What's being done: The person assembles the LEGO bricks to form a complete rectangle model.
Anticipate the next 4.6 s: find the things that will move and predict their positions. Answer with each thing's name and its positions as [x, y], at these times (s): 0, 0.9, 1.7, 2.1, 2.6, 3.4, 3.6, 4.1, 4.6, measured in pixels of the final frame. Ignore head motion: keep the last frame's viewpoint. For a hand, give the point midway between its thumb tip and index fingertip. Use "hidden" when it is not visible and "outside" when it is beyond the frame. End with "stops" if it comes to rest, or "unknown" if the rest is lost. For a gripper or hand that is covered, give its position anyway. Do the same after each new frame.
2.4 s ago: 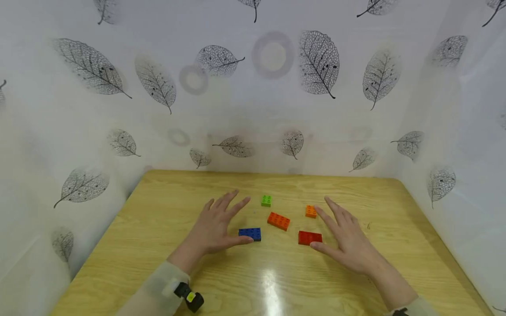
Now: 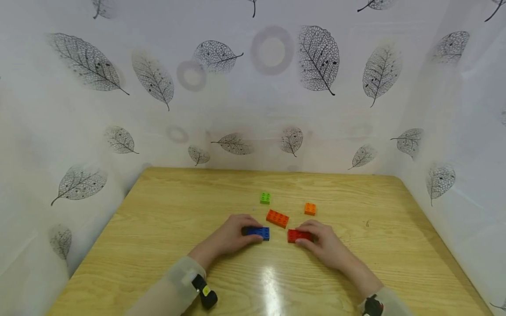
long dark orange LEGO brick: [277, 219] [277, 219] [277, 219] [278, 217] [279, 215] [279, 230] stops
left hand: [263, 234] [273, 236] [273, 235] [273, 235] [273, 235] [272, 235] [272, 235] [273, 233] [277, 232]
right hand: [295, 237] [285, 236] [281, 220] [279, 219] [281, 216] [281, 231] stops

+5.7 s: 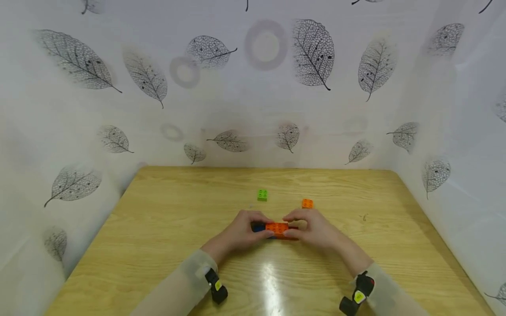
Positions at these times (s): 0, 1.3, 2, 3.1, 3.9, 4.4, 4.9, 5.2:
small orange square LEGO brick: [307, 204] [307, 205] [303, 210] [294, 227] stops
left hand: [275, 229] [275, 229] [274, 229] [274, 229] [274, 229] [274, 229] [270, 221] [266, 208]
right hand: [283, 228] [306, 205] [302, 212] [291, 230] stops

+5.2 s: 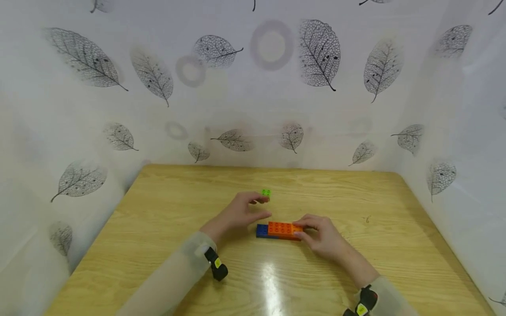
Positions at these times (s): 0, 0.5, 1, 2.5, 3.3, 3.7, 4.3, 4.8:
small green square LEGO brick: [266, 194] [266, 194] [266, 195] [263, 220] [263, 227] [263, 227] [262, 228] [263, 221]
left hand: [270, 207] [270, 194] [269, 195] [268, 222] [267, 229] [268, 230] [268, 230] [268, 223]

